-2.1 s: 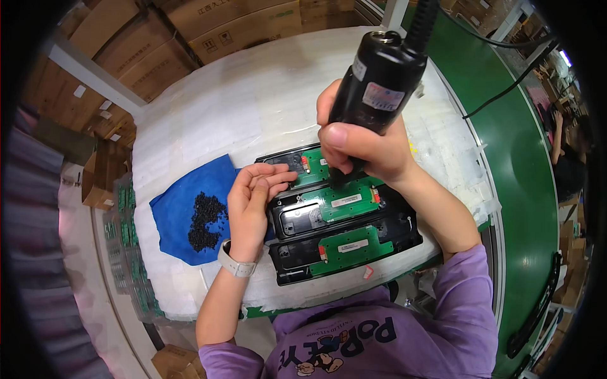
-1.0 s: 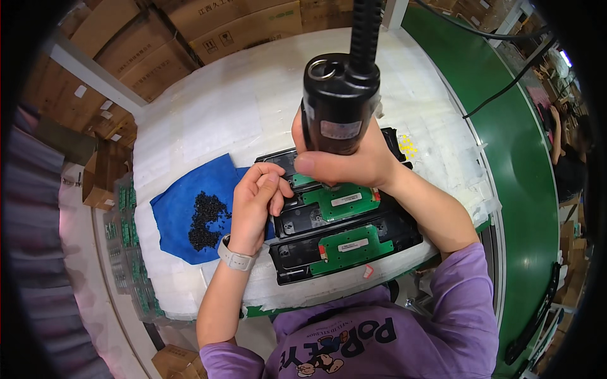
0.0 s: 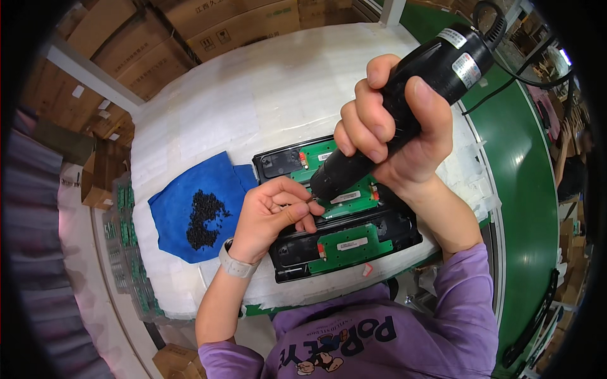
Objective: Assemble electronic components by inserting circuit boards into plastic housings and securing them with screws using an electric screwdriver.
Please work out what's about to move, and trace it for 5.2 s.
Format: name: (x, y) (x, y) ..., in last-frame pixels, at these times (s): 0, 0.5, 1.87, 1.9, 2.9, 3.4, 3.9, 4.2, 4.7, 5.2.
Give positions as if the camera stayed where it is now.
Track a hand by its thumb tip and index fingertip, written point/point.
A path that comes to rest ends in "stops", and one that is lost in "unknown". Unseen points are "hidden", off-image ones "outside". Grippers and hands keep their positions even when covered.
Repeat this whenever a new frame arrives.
black electric screwdriver: (403, 109) (382, 111) (412, 111) (412, 111) (317, 118) (285, 137) (395, 104) (397, 109) (396, 137) (367, 183)
left hand: (304, 203)/(306, 196) (273, 173)/(285, 172) (301, 192)/(306, 191) (301, 192)/(306, 191) (244, 164)/(254, 161) (265, 165)/(272, 167) (284, 182)/(286, 187) (293, 191)/(293, 194) (271, 174)/(282, 172) (277, 173)/(291, 181)
right hand: (417, 82)/(379, 81) (330, 162)/(327, 136) (439, 91)/(382, 80) (438, 91)/(381, 81) (269, 169)/(270, 144) (253, 199)/(255, 171) (428, 81)/(366, 67) (420, 82)/(375, 73) (352, 177)/(339, 144) (313, 229)/(314, 201)

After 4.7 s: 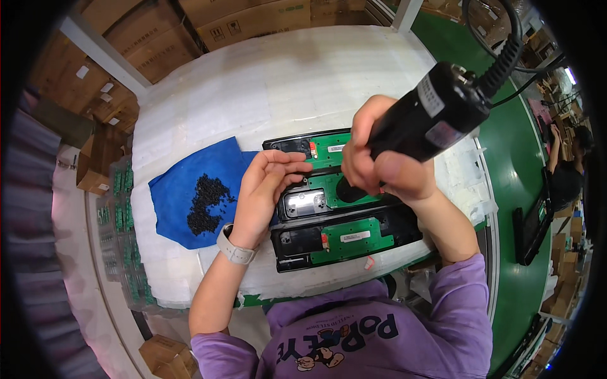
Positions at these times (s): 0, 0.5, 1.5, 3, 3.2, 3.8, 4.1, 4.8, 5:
black electric screwdriver: (415, 128) (384, 170) (439, 148) (452, 126) (440, 134) (443, 148) (456, 158) (435, 154) (433, 128)
left hand: (282, 161)/(293, 159) (288, 161)/(300, 170) (306, 175)/(307, 175) (271, 161)/(282, 160) (268, 156)/(278, 153) (273, 158)/(275, 158) (327, 188)/(328, 181) (342, 215)/(339, 206) (320, 203)/(316, 181)
right hand: (376, 159)/(360, 131) (329, 212)/(332, 183) (449, 155)/(412, 130) (408, 144)/(403, 123) (386, 153)/(392, 132) (396, 174)/(404, 143) (517, 157)/(479, 125) (480, 133)/(440, 116) (464, 101)/(434, 92)

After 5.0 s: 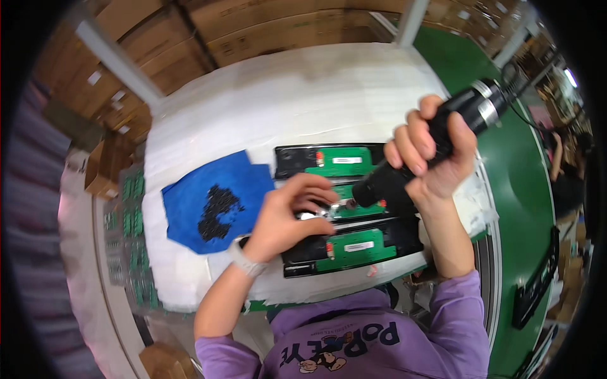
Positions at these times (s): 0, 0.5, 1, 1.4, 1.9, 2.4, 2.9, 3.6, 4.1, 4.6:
black electric screwdriver: (432, 142) (430, 116) (408, 116) (443, 124) (459, 142) (438, 138) (444, 142) (446, 120) (420, 88) (405, 90)
left hand: (329, 212)/(326, 191) (213, 205)/(206, 199) (225, 175)/(230, 181) (332, 174)/(333, 173) (341, 190)/(344, 190) (342, 194)/(344, 189) (338, 186)/(339, 189) (333, 190)/(336, 182) (307, 144)/(312, 149) (307, 154)/(310, 152)
right hand: (460, 117)/(433, 110) (402, 116)/(394, 106) (367, 137)/(374, 126) (416, 134)/(403, 118) (477, 130)/(452, 115) (460, 112)/(438, 110) (475, 121)/(449, 112) (460, 94)/(436, 88) (396, 82)/(393, 84) (369, 100)/(377, 109)

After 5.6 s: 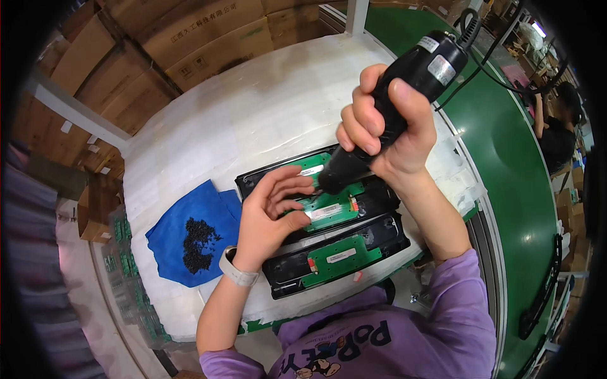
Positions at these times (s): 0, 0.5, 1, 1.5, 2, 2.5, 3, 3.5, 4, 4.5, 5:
black electric screwdriver: (394, 109) (408, 112) (391, 116) (428, 143) (405, 143) (422, 161) (405, 160) (399, 155) (379, 151) (391, 147) (395, 157)
left hand: (313, 209)/(304, 180) (298, 197)/(289, 176) (297, 197)/(288, 178) (211, 228)/(201, 223) (182, 231)/(184, 233) (299, 219)/(305, 219) (317, 234)/(313, 229) (319, 239)/(311, 235) (307, 234)/(307, 232) (295, 226)/(295, 220) (297, 228)/(296, 222)
right hand: (398, 86)/(372, 87) (371, 125)/(369, 112) (345, 145)/(354, 134) (434, 155)/(404, 120) (389, 161)/(372, 130) (485, 133)/(434, 108) (424, 163)/(376, 142) (373, 142)/(358, 134) (387, 101)/(361, 113) (371, 152)/(350, 138) (348, 191)/(343, 162)

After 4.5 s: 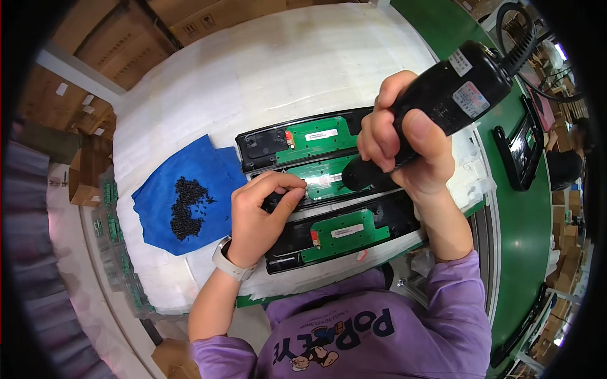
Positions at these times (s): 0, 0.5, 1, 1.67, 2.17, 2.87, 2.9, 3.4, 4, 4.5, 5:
black electric screwdriver: (432, 112) (437, 122) (421, 149) (435, 131) (430, 134) (428, 87) (426, 87) (396, 84) (425, 94) (464, 126) (468, 134)
left hand: (299, 192)/(300, 185) (300, 195)/(300, 187) (297, 186)/(303, 183) (308, 204)/(312, 193) (305, 204)/(303, 193) (182, 207)/(171, 200) (182, 207)/(172, 201) (196, 183)/(198, 184) (304, 163)/(310, 161) (308, 174)/(316, 169) (307, 174)/(314, 170)
right hand: (413, 111)/(382, 95) (380, 153)/(374, 120) (336, 193)/(353, 165) (492, 109)/(440, 89) (470, 100)/(433, 87) (388, 89)/(381, 81) (384, 91)/(379, 82) (343, 115)/(357, 111) (373, 121)/(372, 101) (500, 112)/(471, 82) (492, 126)/(463, 96)

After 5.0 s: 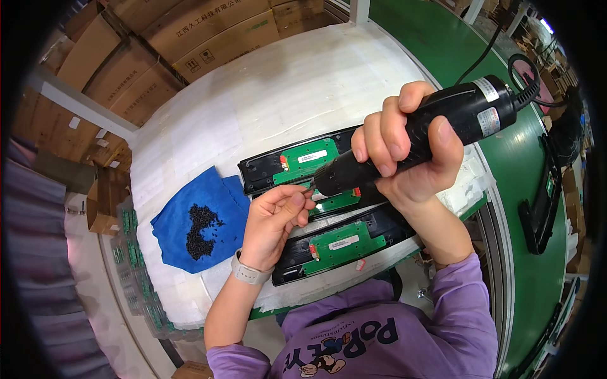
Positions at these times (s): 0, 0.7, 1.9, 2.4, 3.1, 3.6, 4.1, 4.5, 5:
black electric screwdriver: (420, 135) (421, 138) (418, 135) (413, 103) (364, 110) (362, 125) (429, 144) (420, 141) (417, 154)
left hand: (299, 194)/(307, 189) (298, 193)/(307, 187) (303, 199)/(313, 193) (300, 198)/(304, 197) (307, 202)/(311, 194) (307, 202)/(312, 193) (306, 206)/(312, 196) (308, 208)/(313, 197) (301, 204)/(307, 192)
right hand: (444, 121)/(410, 100) (445, 124)/(413, 99) (451, 126)/(406, 102) (383, 109)/(364, 98) (314, 147)/(327, 135) (315, 166)/(324, 148) (479, 148)/(425, 112) (466, 149)/(411, 115) (451, 158)/(411, 120)

